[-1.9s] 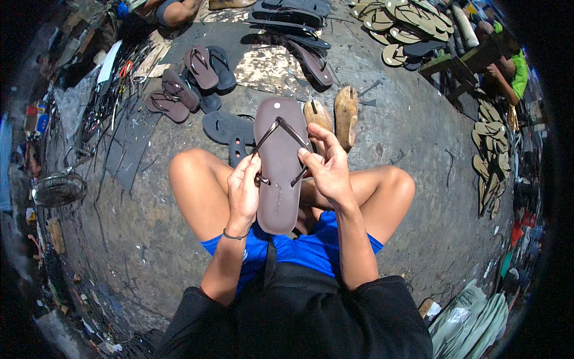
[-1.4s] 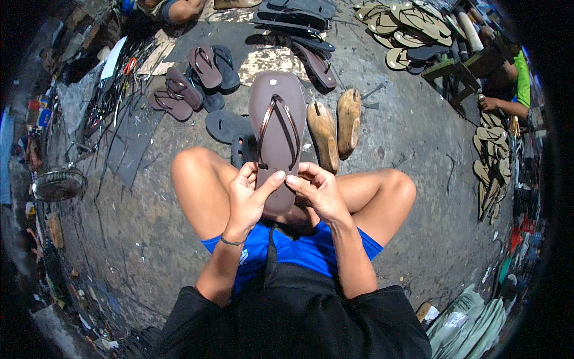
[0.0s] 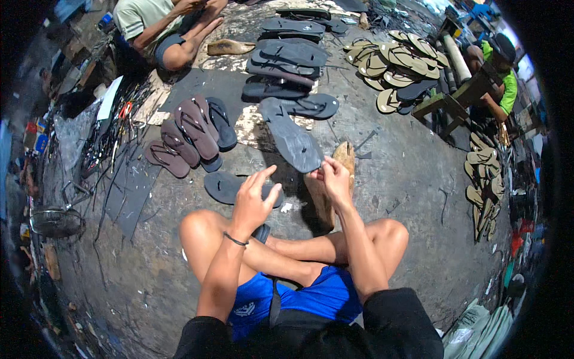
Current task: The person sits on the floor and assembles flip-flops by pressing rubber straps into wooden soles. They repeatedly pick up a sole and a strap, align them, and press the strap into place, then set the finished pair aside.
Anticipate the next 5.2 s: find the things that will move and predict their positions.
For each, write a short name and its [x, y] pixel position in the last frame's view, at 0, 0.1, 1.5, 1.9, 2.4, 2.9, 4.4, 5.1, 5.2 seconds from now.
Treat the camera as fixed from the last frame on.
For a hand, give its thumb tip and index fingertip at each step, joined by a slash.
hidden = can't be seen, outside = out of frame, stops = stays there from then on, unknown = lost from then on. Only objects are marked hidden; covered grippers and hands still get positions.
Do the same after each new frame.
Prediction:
brown flip-flop: [291, 136] [290, 137] [268, 294] [257, 275] [266, 274] [244, 260] [278, 283] [290, 289] [290, 288]
wooden shoe last: [344, 160] [344, 160] [344, 160] [344, 160] [347, 176] [279, 282] [278, 259] [284, 288] [285, 289]
left hand: [278, 186]/[272, 168] [279, 190]/[275, 168] [284, 300]/[284, 279] [262, 270]/[255, 251] [274, 263]/[281, 243] [230, 248]/[261, 235] [273, 282]/[271, 233] [254, 353]/[267, 272] [255, 354]/[267, 274]
right hand: [328, 156]/[328, 152] [325, 166]/[321, 163] [298, 297]/[293, 282] [317, 219]/[325, 186] [362, 190]/[347, 184] [302, 316]/[311, 284] [284, 261]/[294, 224] [309, 299]/[290, 297] [309, 302]/[290, 301]

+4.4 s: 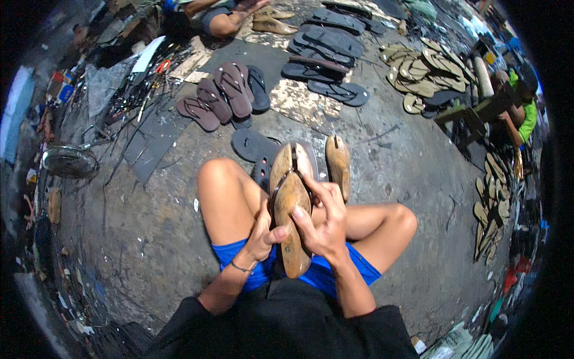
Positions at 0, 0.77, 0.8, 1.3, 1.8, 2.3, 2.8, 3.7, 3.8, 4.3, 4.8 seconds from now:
brown flip-flop: [300, 202] [313, 224] [313, 225] [305, 213] [323, 252] [321, 252] [329, 224] [327, 204] [324, 204] [322, 205] [320, 199]
wooden shoe last: [292, 208] [290, 233] [290, 235] [315, 233] [339, 256] [344, 260] [351, 233] [352, 215] [346, 219] [342, 215] [341, 209]
left hand: [285, 229]/[287, 190] [250, 301]/[278, 221] [252, 302]/[278, 224] [279, 333]/[306, 235] [311, 267]/[298, 273] [289, 286]/[301, 292] [301, 256]/[296, 240] [316, 254]/[310, 249] [315, 242]/[309, 236] [306, 239]/[307, 228] [304, 230]/[304, 219]
right hand: [298, 210]/[313, 177] [312, 262]/[293, 259] [312, 265]/[293, 263] [325, 266]/[301, 252] [374, 280]/[343, 248] [366, 294]/[339, 260] [353, 266]/[337, 236] [343, 266]/[337, 224] [350, 264]/[335, 225] [349, 252]/[332, 219] [339, 246]/[327, 214]

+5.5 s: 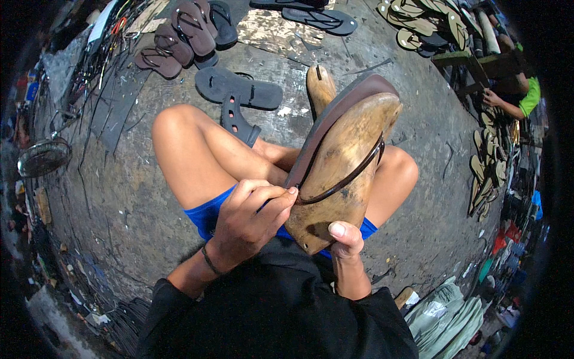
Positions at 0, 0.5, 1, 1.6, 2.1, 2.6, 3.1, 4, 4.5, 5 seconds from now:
brown flip-flop: [311, 148] [323, 159] [293, 172] [302, 180] [302, 180] [303, 179] [303, 180] [259, 109] [257, 99] [286, 70]
wooden shoe last: [342, 172] [342, 186] [306, 192] [310, 191] [311, 190] [312, 188] [312, 190] [293, 138] [296, 152] [296, 152]
left hand: [287, 209]/[295, 194] [288, 221]/[288, 184] [289, 231]/[279, 181] [292, 234]/[286, 189] [290, 234]/[286, 192] [290, 235]/[286, 193] [291, 236]/[285, 193] [264, 130]/[255, 108] [276, 148]/[261, 93] [304, 151]/[286, 96]
right hand: [334, 227]/[321, 173] [357, 229]/[333, 168] [295, 212]/[316, 186] [297, 214]/[299, 207] [296, 215]/[301, 208] [291, 213]/[295, 206] [297, 215]/[301, 210] [299, 179]/[324, 130] [304, 143]/[318, 115] [294, 142]/[307, 136]

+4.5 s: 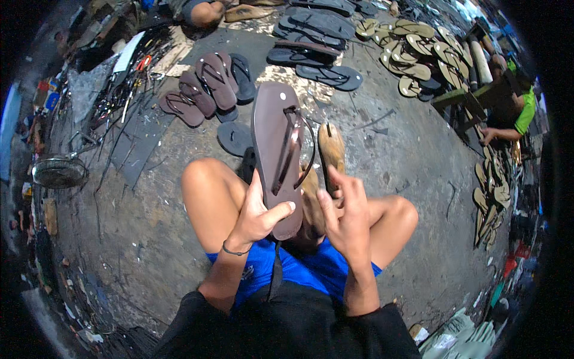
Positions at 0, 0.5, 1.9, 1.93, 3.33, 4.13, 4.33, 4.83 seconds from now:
brown flip-flop: [279, 160] [305, 138] [302, 173] [302, 173] [248, 182] [243, 212] [243, 211] [265, 177]
wooden shoe last: [310, 206] [310, 206] hidden hidden [317, 195] [262, 217] [259, 214] [275, 177]
left hand: [294, 203]/[282, 154] [318, 206]/[304, 160] [280, 203]/[290, 193] [279, 203]/[290, 193] [240, 185]/[255, 160] [229, 215]/[265, 201] [229, 215]/[262, 201] [280, 209]/[271, 175]
right hand: [318, 199]/[330, 174] [310, 200]/[322, 195] [315, 193]/[329, 162] [313, 193]/[328, 162] [335, 213]/[330, 197] [273, 257]/[288, 224] [269, 251]/[285, 220] [279, 232]/[303, 193]

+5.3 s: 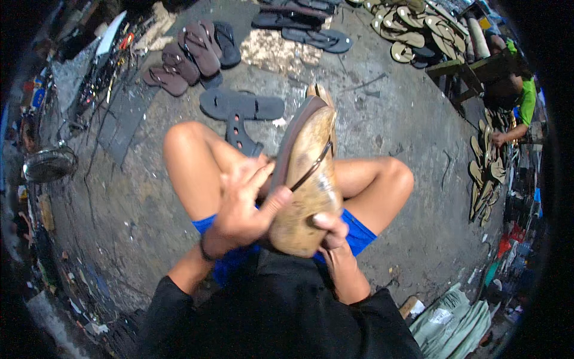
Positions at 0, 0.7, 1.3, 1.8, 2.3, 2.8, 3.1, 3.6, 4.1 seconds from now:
brown flip-flop: [288, 157] [310, 225] [283, 167] [239, 160] [207, 117] [283, 152] [284, 132] [169, 65] [155, 97]
wooden shoe last: [308, 184] [334, 244] [295, 190] [279, 162] [299, 137] [292, 118] stops
dark grey flip-flop: [242, 105] [242, 105] [242, 105] [242, 105] [242, 105] [242, 105] [242, 105] [242, 105] [240, 88]
left hand: [288, 195]/[275, 165] [284, 262]/[289, 271] [259, 211]/[256, 176] [217, 194]/[237, 157] [171, 104]/[217, 84] [258, 120]/[308, 124] [284, 144]/[278, 127] [191, 75]/[177, 70] [183, 77]/[181, 75]
right hand: [316, 222]/[301, 179] [356, 278]/[330, 235] [271, 215]/[284, 163] [276, 223]/[311, 151] [308, 165]/[325, 138] [312, 107]/[311, 91] [313, 99]/[324, 81] [278, 108]/[281, 94] [272, 103]/[274, 95]

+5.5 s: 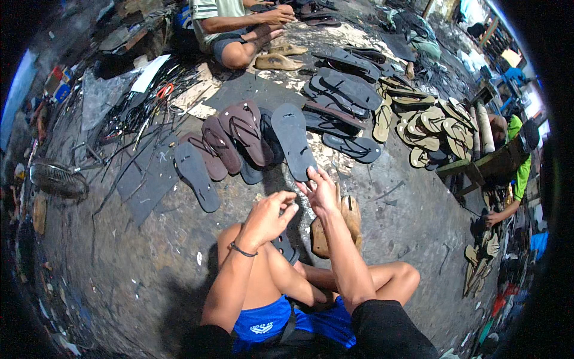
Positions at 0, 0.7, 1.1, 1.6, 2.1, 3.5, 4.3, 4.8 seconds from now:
dark grey flip-flop: [294, 142] [303, 87] [303, 87] [303, 87] [303, 87] hidden hidden hidden
brown flip-flop: [335, 114] [333, 117] [351, 141] [330, 293] [312, 313] [310, 241] [308, 265] [305, 249]
left hand: [295, 207]/[293, 196] [302, 209]/[297, 197] [296, 196]/[296, 181] [304, 301]/[324, 282] [298, 327]/[310, 310] [306, 256]/[282, 226] [297, 223]/[298, 214] [282, 264]/[278, 231]
right hand: [311, 168]/[311, 164] [359, 125]/[360, 132] [360, 174]/[364, 162] [348, 311]/[352, 297] [330, 326]/[324, 310] [320, 256]/[329, 241] [325, 262]/[331, 252] [324, 241]/[326, 230]

